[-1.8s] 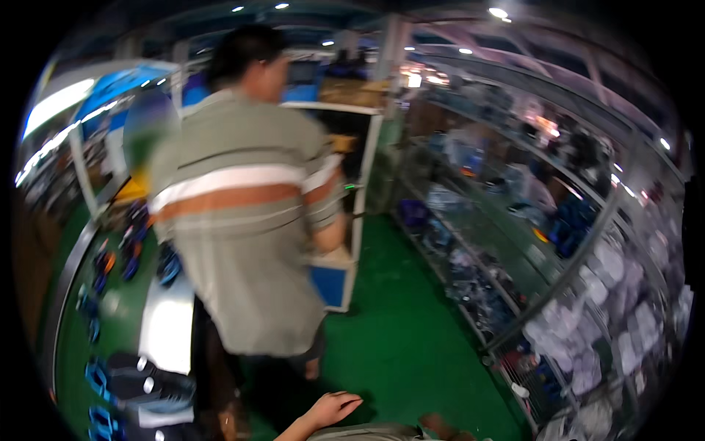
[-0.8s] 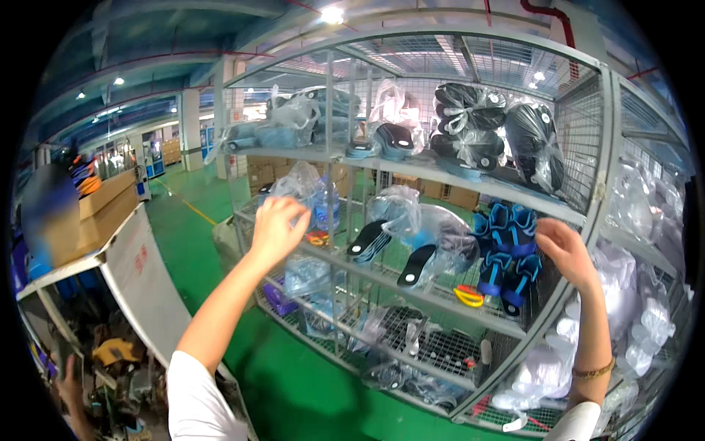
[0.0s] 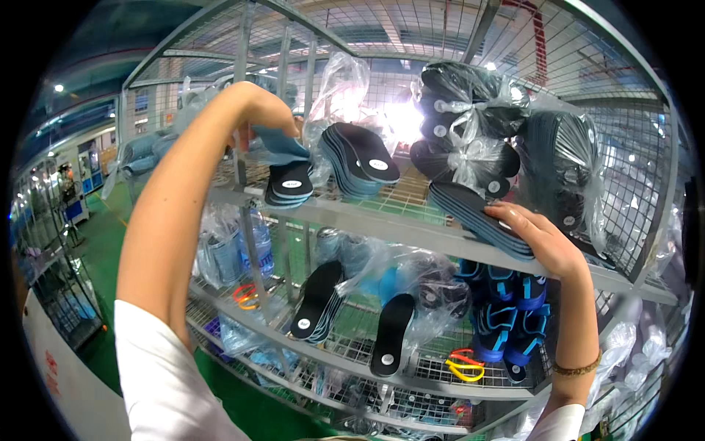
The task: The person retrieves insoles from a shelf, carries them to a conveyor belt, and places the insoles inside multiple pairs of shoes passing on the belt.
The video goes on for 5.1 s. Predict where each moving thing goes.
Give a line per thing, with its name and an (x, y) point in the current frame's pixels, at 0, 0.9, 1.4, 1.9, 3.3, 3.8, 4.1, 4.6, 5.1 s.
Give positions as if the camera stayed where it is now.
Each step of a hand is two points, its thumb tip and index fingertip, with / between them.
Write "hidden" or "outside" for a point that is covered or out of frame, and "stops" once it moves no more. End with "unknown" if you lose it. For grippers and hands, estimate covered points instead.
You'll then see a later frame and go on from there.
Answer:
clear bag of dark insoles: (471, 101) (463, 101) (461, 103) (465, 82) hidden hidden hidden hidden hidden
black insole with blue underside: (281, 143) (274, 180) (274, 180) (274, 180) hidden outside outside hidden hidden
left hand: (302, 142)/(282, 131) (411, 191)/(384, 163) (398, 164)/(381, 160) (399, 153)/(403, 140) unknown
right hand: (508, 213)/(493, 212) (491, 116)/(485, 100) (489, 112)/(482, 100) (486, 91)/(491, 89) unknown

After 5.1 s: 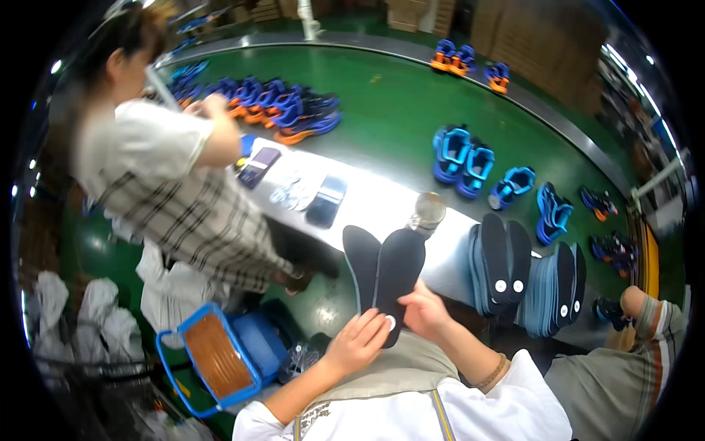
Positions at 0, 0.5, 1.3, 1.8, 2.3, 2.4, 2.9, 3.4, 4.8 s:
black insole with blue underside: (399, 276) (513, 256) (450, 154) (443, 166) (441, 170) (441, 172) (442, 171) (439, 160) (438, 147)
black insole with blue underside: (363, 270) (488, 251) hidden hidden hidden hidden hidden hidden hidden
black and blue sneaker: (449, 154) (449, 154) (443, 158) (438, 153) (437, 156) (436, 159) (435, 157) (436, 146) (435, 128)
left hand: (377, 344)/(390, 324) (418, 171)/(422, 163) (448, 137)/(442, 140) (447, 142)/(443, 143) (443, 143)/(439, 149) (443, 143)/(439, 149) (441, 139)/(439, 143) (432, 146)/(431, 148) (428, 139)/(439, 125)
right hand: (403, 300)/(396, 271) (490, 282)/(515, 268) (455, 172)/(459, 175) (440, 182)/(450, 182) (438, 180)/(440, 182) (437, 183)/(439, 186) (442, 187)/(441, 190) (441, 196)/(443, 189) (446, 194)/(449, 179)

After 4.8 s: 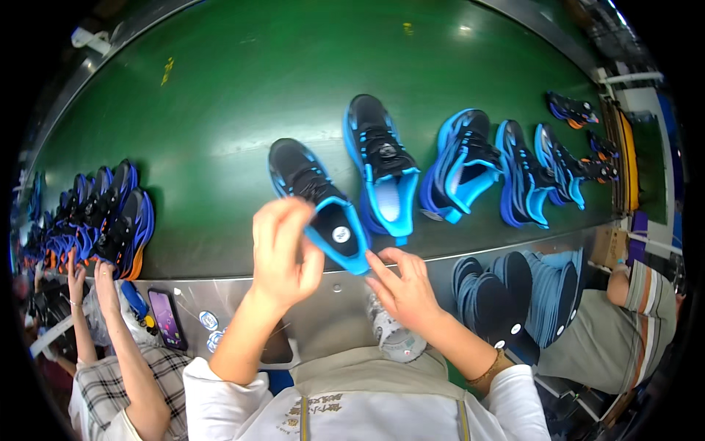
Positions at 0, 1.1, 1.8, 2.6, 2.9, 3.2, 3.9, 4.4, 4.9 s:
black insole with blue underside: hidden (519, 264) (397, 215) (383, 200) (374, 203) (376, 204) (399, 233) (387, 219) (382, 221)
black and blue sneaker: (380, 165) (384, 173) (389, 201) (372, 182) (367, 184) (372, 193) (371, 199) (370, 201) (368, 206)
black and blue sneaker: (460, 164) (460, 164) (460, 164) (460, 164) (460, 164) (460, 164) (460, 164) (458, 166) (491, 168)
left hand: (301, 240)/(306, 206) (399, 158)/(393, 125) (386, 172)/(368, 180) (376, 177)/(363, 175) (368, 179)/(357, 168) (373, 177)/(361, 156) (382, 224)/(381, 214) (354, 193)/(355, 177) (349, 175)/(337, 166)
right hand: (374, 285)/(370, 259) (535, 289)/(532, 285) (416, 237)/(419, 236) (390, 223)/(392, 218) (385, 226)/(387, 218) (392, 229)/(393, 223) (420, 290)/(424, 283) (447, 222)/(455, 198) (528, 286)/(539, 271)

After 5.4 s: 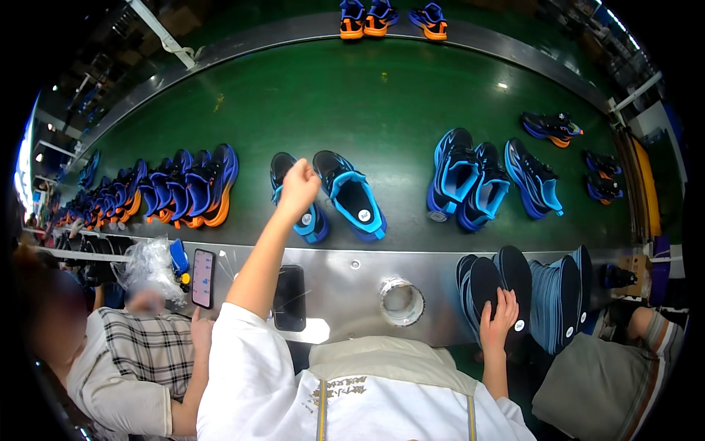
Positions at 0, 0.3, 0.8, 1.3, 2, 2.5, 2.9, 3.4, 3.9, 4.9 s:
black insole with blue underside: (305, 218) (303, 216) (299, 212) (291, 210) hidden hidden hidden hidden hidden hidden
black and blue sneaker: (297, 201) (297, 201) (296, 199) (293, 199) (281, 199) (281, 199) (281, 199) (281, 199) (281, 199) hidden
black and blue sneaker: (484, 187) (484, 187) (484, 187) (484, 187) (484, 187) (484, 187) (472, 186) (487, 182) (501, 179) hidden
black and blue sneaker: (533, 178) (533, 178) (533, 178) (533, 178) (533, 178) (543, 178) (556, 195) (559, 151) (539, 191) hidden
black and blue sneaker: hidden hidden (559, 178) (559, 178) (559, 178) (573, 194) (583, 177) (596, 148) (566, 208) hidden
left hand: (317, 179)/(316, 176) (344, 177)/(341, 165) (288, 195)/(294, 167) (272, 186)/(272, 170) (415, 324)/(418, 305) (451, 231)/(468, 195) (451, 229)/(453, 213) (562, 273)/(569, 264) (431, 322)/(427, 287) outside
right hand: (487, 305)/(499, 290) (491, 304)/(502, 290) (493, 303)/(503, 292) (529, 275)/(539, 263) (552, 224)/(557, 215) (571, 188)/(569, 186) (593, 223)/(595, 211) (608, 192)/(616, 180) (471, 220)/(480, 211) outside

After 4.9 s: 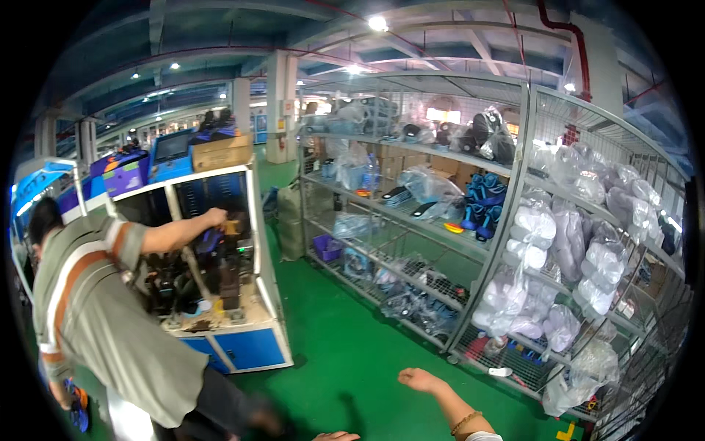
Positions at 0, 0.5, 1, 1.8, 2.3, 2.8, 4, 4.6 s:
black insole with blue underside: hidden hidden hidden (381, 124) (447, 205) hidden hidden hidden
black insole with blue underside: hidden hidden hidden (417, 127) (457, 201) hidden hidden hidden
left hand: outside/(354, 440) (343, 253)/(343, 238) (381, 147)/(379, 142) (378, 116)/(382, 122) (417, 224)/(423, 210) (397, 371)/(412, 373) unknown
right hand: (399, 379)/(401, 376) (431, 226)/(431, 215) (430, 129)/(434, 127) (419, 130)/(427, 125) (447, 231)/(462, 233) (440, 366)/(440, 370) unknown

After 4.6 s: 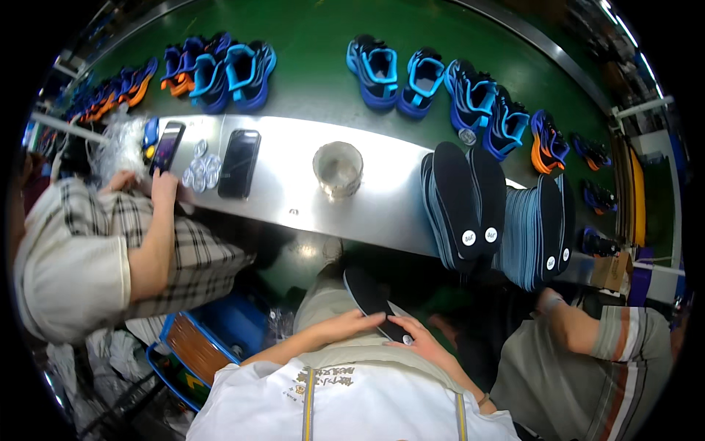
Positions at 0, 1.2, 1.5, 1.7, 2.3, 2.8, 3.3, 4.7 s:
black insole with blue underside: (374, 303) (331, 378) (331, 376) (327, 370) (287, 278) (371, 93) (357, 75) (364, 95)
black insole with blue underside: hidden (347, 266) (342, 292) (340, 314) (438, 218) (427, 199) stops
black and blue sneaker: (372, 72) (372, 72) (372, 72) (372, 72) (372, 72) (372, 72) (352, 81) (353, 93)
left hand: (380, 320)/(383, 320) (342, 380)/(331, 371) (343, 378)/(333, 367) (337, 365)/(331, 355) (263, 281)/(278, 279) (331, 81)/(322, 64) (349, 46)/(340, 59) (345, 53)/(340, 66)
right hand: (387, 345)/(389, 315) (347, 287)/(358, 273) (347, 307)/(356, 292) (349, 329)/(352, 302) (432, 241)/(444, 205) (381, 136)/(389, 115) (375, 90)/(380, 94) (359, 107)/(363, 110)

